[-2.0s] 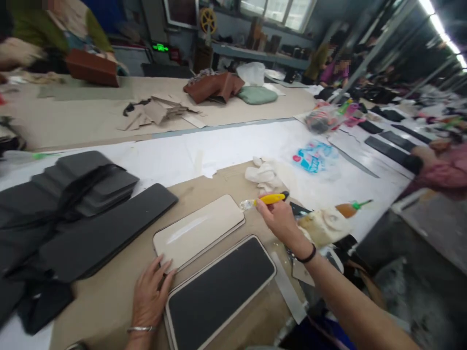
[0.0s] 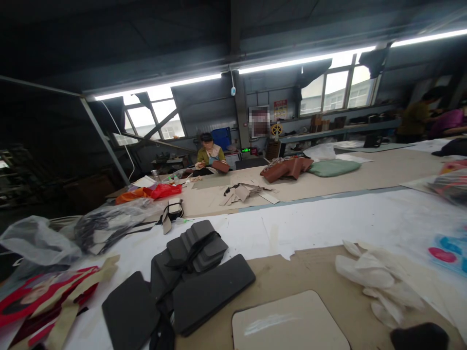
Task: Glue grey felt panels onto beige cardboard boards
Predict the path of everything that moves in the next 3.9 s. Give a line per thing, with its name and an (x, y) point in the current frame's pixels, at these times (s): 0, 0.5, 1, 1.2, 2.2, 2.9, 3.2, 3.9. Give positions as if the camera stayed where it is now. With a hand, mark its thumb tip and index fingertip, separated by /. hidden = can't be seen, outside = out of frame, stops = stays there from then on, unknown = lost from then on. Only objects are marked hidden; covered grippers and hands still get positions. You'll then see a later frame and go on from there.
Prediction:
yellow-handled glue brush: hidden hidden hidden hidden outside (296, 301) (332, 297) outside

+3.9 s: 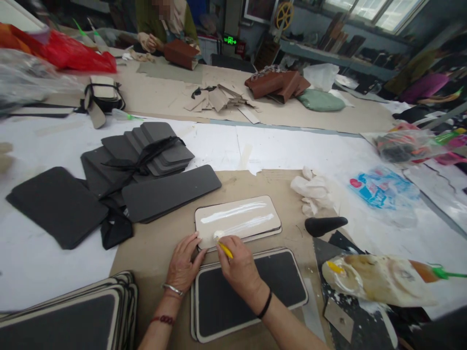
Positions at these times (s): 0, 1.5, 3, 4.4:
yellow-handled glue brush: (225, 248) (288, 204) (219, 225) (295, 205)
right hand: (224, 245)/(219, 243) (282, 204)/(286, 206) (215, 226)/(215, 227) (287, 201)/(286, 209)

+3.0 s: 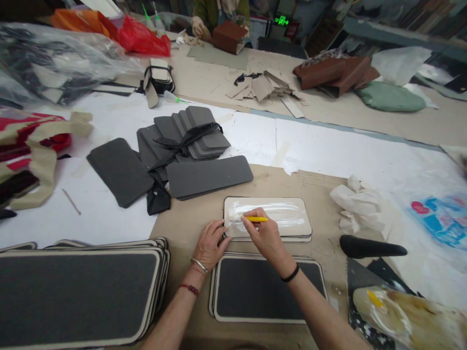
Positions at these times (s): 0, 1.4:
yellow-handled glue brush: (250, 219) (335, 218)
right hand: (246, 219)/(246, 220) (327, 212)/(322, 220)

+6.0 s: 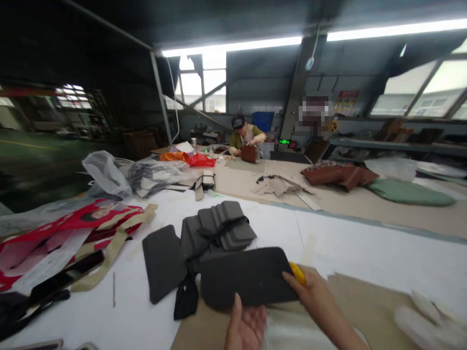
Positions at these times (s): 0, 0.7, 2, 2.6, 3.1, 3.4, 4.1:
yellow-handled glue brush: (299, 275) outside outside outside outside outside outside
beige cardboard board: (306, 332) (306, 332) (306, 332) (306, 332) (323, 344) (326, 345) (318, 333)
grey felt panel: (248, 277) outside outside outside outside outside (321, 344)
left hand: (239, 294)/(246, 291) outside (262, 339)/(256, 348) (261, 340)/(253, 334) (260, 340)/(254, 331) outside (264, 326)/(264, 324)
right hand: (283, 269)/(281, 272) outside outside outside outside outside outside

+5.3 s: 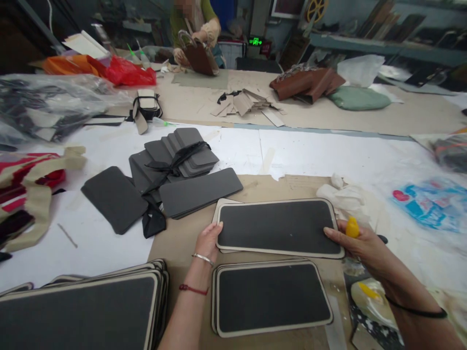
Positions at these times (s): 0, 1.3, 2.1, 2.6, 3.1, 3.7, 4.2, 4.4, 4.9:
yellow-handled glue brush: (352, 232) (359, 320) (352, 308) (350, 304) (338, 296) (304, 246) (267, 215) (247, 217) (301, 215)
beige cardboard board: (277, 227) (279, 309) (277, 304) (280, 302) (273, 298) stops
grey felt panel: (277, 227) (276, 305) (276, 302) (280, 300) (273, 298) stops
beige cardboard board: (226, 203) (226, 203) (226, 203) (226, 203) (226, 203) (254, 222) (263, 227) stops
left hand: (228, 222)/(225, 222) (229, 301)/(223, 295) (231, 303)/(225, 294) (232, 305)/(224, 298) (223, 276)/(214, 264) (224, 234)/(220, 223) (226, 249)/(227, 237) stops
right hand: (325, 230)/(342, 240) (337, 314)/(344, 325) (332, 307)/(336, 313) (331, 303)/(340, 313) (329, 293)/(330, 293) (294, 247)/(289, 237) (268, 206)/(259, 209) (243, 210)/(240, 217) (297, 212)/(298, 215)

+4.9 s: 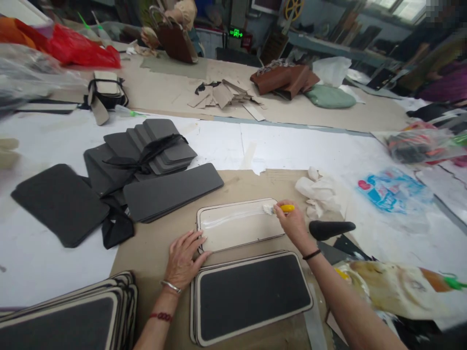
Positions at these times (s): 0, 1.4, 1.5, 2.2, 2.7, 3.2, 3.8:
yellow-handled glue brush: (279, 208) (223, 242) (222, 242) (258, 231) (303, 233) (236, 250) (227, 214)
right hand: (276, 206)/(277, 209) (221, 238)/(219, 240) (223, 238)/(221, 242) (247, 228)/(247, 230) (300, 227)/(300, 231) (228, 248)/(228, 252) (223, 208)/(224, 212)

